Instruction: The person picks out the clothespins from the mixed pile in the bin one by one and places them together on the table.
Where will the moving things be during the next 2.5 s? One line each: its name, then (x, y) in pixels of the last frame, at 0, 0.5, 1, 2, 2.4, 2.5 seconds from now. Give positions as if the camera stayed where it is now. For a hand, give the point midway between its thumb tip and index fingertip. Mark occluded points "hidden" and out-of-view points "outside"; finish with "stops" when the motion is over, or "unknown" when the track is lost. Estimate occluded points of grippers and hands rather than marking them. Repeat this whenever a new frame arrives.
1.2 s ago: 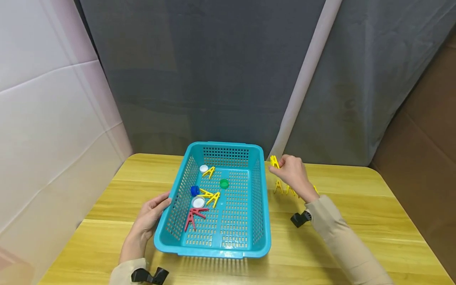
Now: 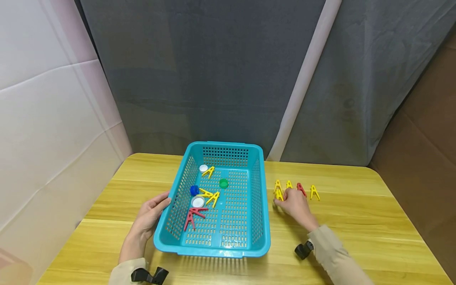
right hand: (269, 201) (269, 205) (267, 206) (260, 166) (236, 161) (232, 162)

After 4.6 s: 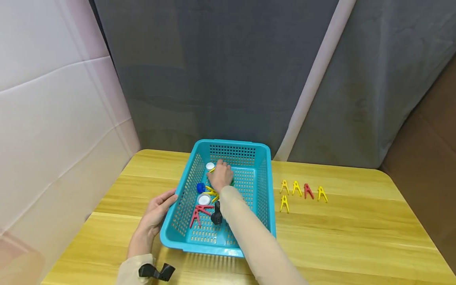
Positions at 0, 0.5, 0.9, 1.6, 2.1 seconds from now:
yellow clothespin: (212, 170) (212, 170) (212, 170) (218, 168) (222, 167)
right hand: (204, 168) (205, 167) (205, 167) (210, 169) (214, 171)

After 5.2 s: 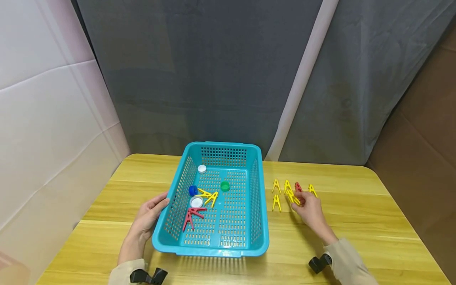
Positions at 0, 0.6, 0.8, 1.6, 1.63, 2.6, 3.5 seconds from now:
right hand: (283, 199) (280, 208) (279, 208) (277, 201) (277, 200) (253, 161) (209, 166)

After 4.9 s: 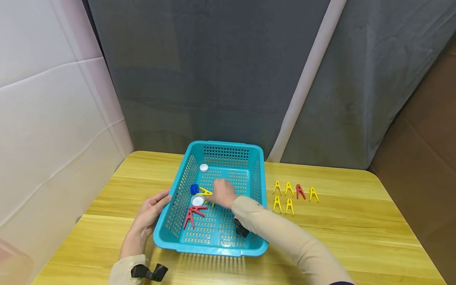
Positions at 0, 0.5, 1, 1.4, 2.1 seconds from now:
yellow clothespin: (212, 203) (213, 197) (215, 192) (213, 184) (228, 169)
right hand: (200, 196) (202, 198) (208, 195) (208, 188) (218, 172)

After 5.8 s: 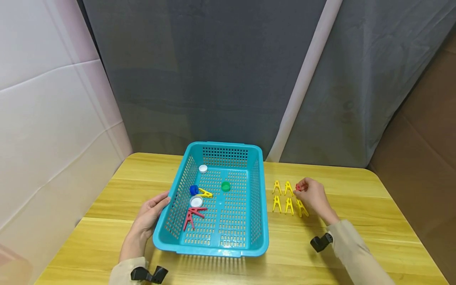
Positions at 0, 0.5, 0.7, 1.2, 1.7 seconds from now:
right hand: (286, 189) (268, 168) (259, 163) (232, 157) unknown

